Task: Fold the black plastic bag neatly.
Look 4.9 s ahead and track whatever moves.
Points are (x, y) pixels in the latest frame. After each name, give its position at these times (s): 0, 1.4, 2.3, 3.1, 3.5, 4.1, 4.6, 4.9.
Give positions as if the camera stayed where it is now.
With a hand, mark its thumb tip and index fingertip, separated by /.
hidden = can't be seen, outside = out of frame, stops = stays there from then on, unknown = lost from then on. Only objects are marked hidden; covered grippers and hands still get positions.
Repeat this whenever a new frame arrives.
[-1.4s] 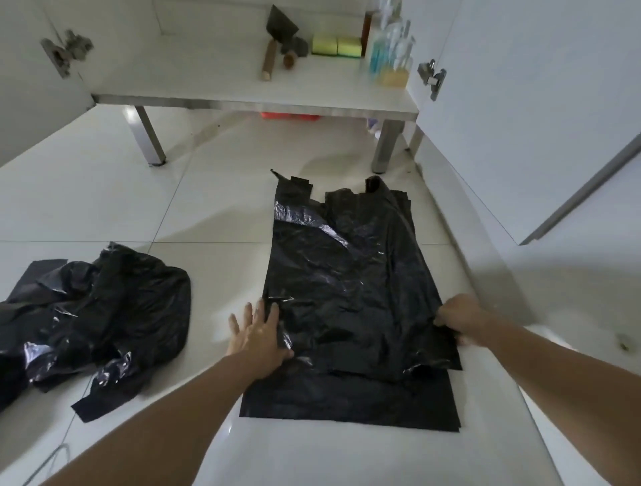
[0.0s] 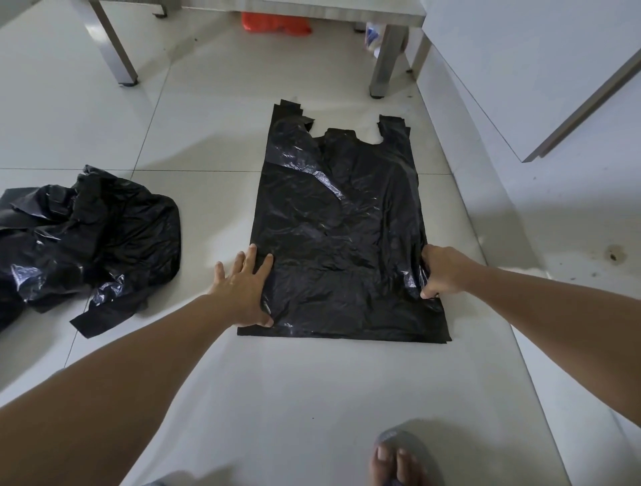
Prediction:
black plastic bag: (343, 235) (344, 207) (332, 192) (332, 187) (335, 186) (338, 194) (343, 200) (341, 205)
left hand: (275, 320)/(272, 251) (328, 219)/(314, 189) (328, 224)/(313, 202) (326, 228)/(310, 199) (325, 228)/(310, 199) (324, 227)/(307, 200) (324, 214)/(309, 183) (319, 199)/(305, 171)
right hand: (424, 299)/(427, 268) (371, 171)/(381, 153) (283, 132)/(283, 116) (320, 147)/(315, 130) (335, 192)/(328, 173) (378, 157)/(388, 141) (369, 210)/(377, 191) (371, 243)/(382, 222)

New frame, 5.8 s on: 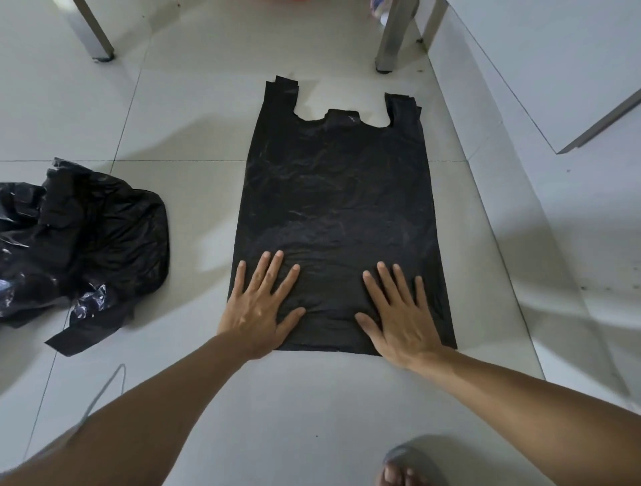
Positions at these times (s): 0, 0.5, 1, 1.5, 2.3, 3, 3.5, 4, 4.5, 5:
black plastic bag: (105, 246) (105, 246) (105, 246) (111, 242) (103, 174) (107, 130) (194, 95) (251, 65) outside (377, 50)
left hand: (302, 304)/(294, 264) (289, 282)/(275, 233) (43, 239)/(27, 215) (17, 282)/(14, 271) outside outside outside outside unknown
right hand: (359, 309)/(367, 274) (376, 257)/(392, 221) (202, 186)/(227, 171) (132, 249)/(166, 240) (79, 137)/(94, 183) outside outside outside outside (511, 89)/(523, 83)

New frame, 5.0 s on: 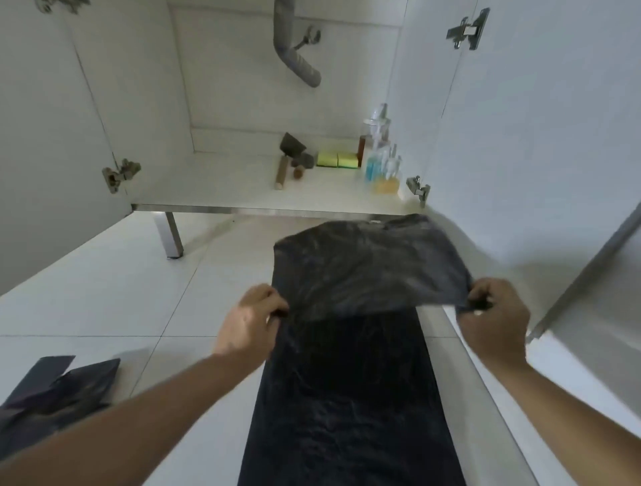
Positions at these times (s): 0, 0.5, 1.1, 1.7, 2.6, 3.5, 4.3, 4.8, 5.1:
black plastic bag: (371, 266) (355, 332) (351, 380) (352, 410) (351, 410) (354, 399) (348, 391) (347, 382) (345, 381)
left hand: (272, 316)/(284, 314) (270, 382)/(281, 379) (266, 450)/(274, 454) outside outside/(306, 456) (340, 401)/(332, 367) (317, 308)/(296, 288) (306, 290)/(292, 283) (303, 286)/(286, 278)
right hand: (464, 304)/(469, 304) (435, 396)/(434, 396) (442, 475)/(436, 465) outside outside/(398, 451) (375, 377)/(377, 354) (370, 364)/(378, 341) stops

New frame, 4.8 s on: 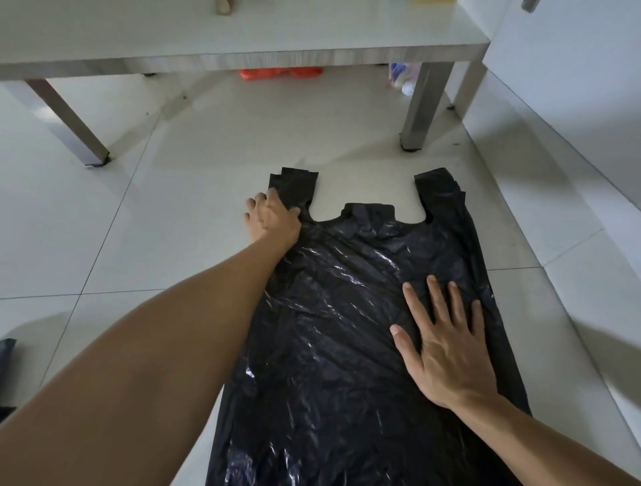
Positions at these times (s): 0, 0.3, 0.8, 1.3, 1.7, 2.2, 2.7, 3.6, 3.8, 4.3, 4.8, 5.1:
black plastic bag: (361, 341) (358, 339) (366, 346) (367, 338) (364, 338) (369, 337) (367, 335) (363, 354) (366, 358) (364, 368) (370, 384) (358, 385)
left hand: (294, 205)/(272, 194) (289, 197)/(262, 185) (359, 304)/(345, 259) (356, 302)/(341, 255) (354, 303)/(339, 256) (355, 301)/(340, 254) (343, 291)/(326, 251) (340, 456)/(329, 385) (324, 455)/(311, 381) outside/(320, 473) outside/(273, 454) (150, 474)/(142, 393)
right hand: (397, 324)/(410, 285) (397, 322)/(410, 285) (393, 305)/(390, 267) (418, 252)/(429, 220) (429, 227)/(443, 204) (414, 200)/(431, 183) (404, 303)/(424, 269) (396, 445)/(404, 380) (415, 469)/(428, 399) outside/(411, 484) outside/(442, 454) (285, 430)/(315, 353)

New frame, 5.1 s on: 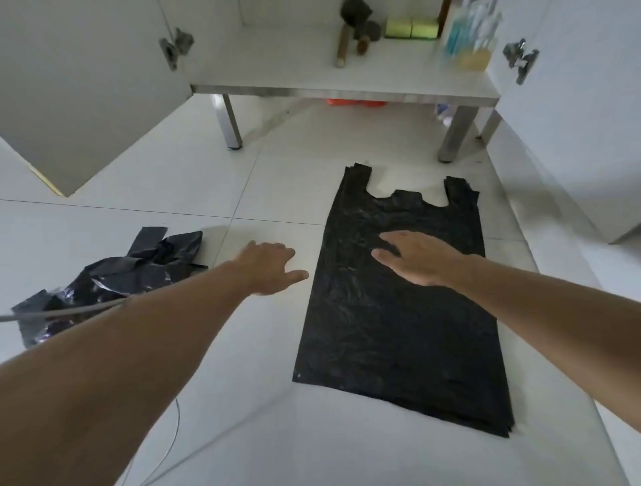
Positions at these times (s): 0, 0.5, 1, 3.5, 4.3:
black plastic bag: (135, 273) (179, 279) (190, 283) (370, 150) (315, 178)
left hand: (305, 271)/(291, 250) (142, 296)/(141, 267) (129, 270)/(139, 272) (284, 166)/(285, 165) (245, 85)/(241, 59)
right hand: (374, 249)/(382, 237) (228, 250)/(241, 236) (166, 296)/(173, 266) (429, 109)/(462, 100) (372, 100)/(378, 107)

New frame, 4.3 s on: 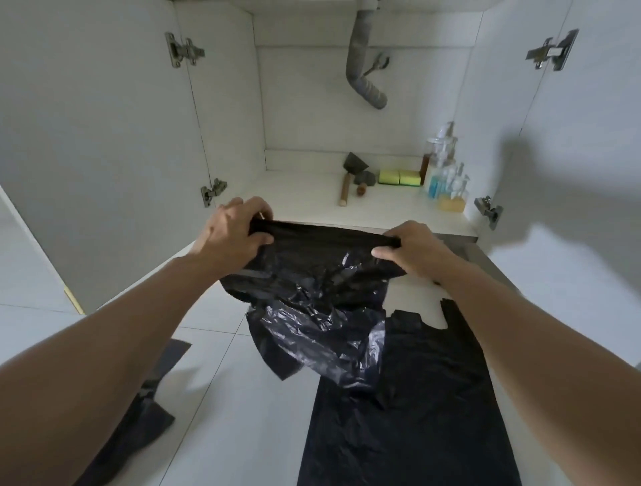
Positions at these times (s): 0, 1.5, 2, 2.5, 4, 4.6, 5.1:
black plastic bag: (320, 296) (408, 378) (413, 400) (411, 436) (412, 421) (412, 418) (402, 402)
left hand: (270, 237)/(269, 220) (329, 420)/(334, 423) (316, 463)/(323, 461) outside outside/(381, 435) (383, 455)/(363, 411) (381, 459)/(362, 412)
right hand: (371, 250)/(377, 254) outside/(480, 452) outside/(494, 477) outside outside/(437, 442) (393, 355)/(391, 348) (348, 309)/(355, 294)

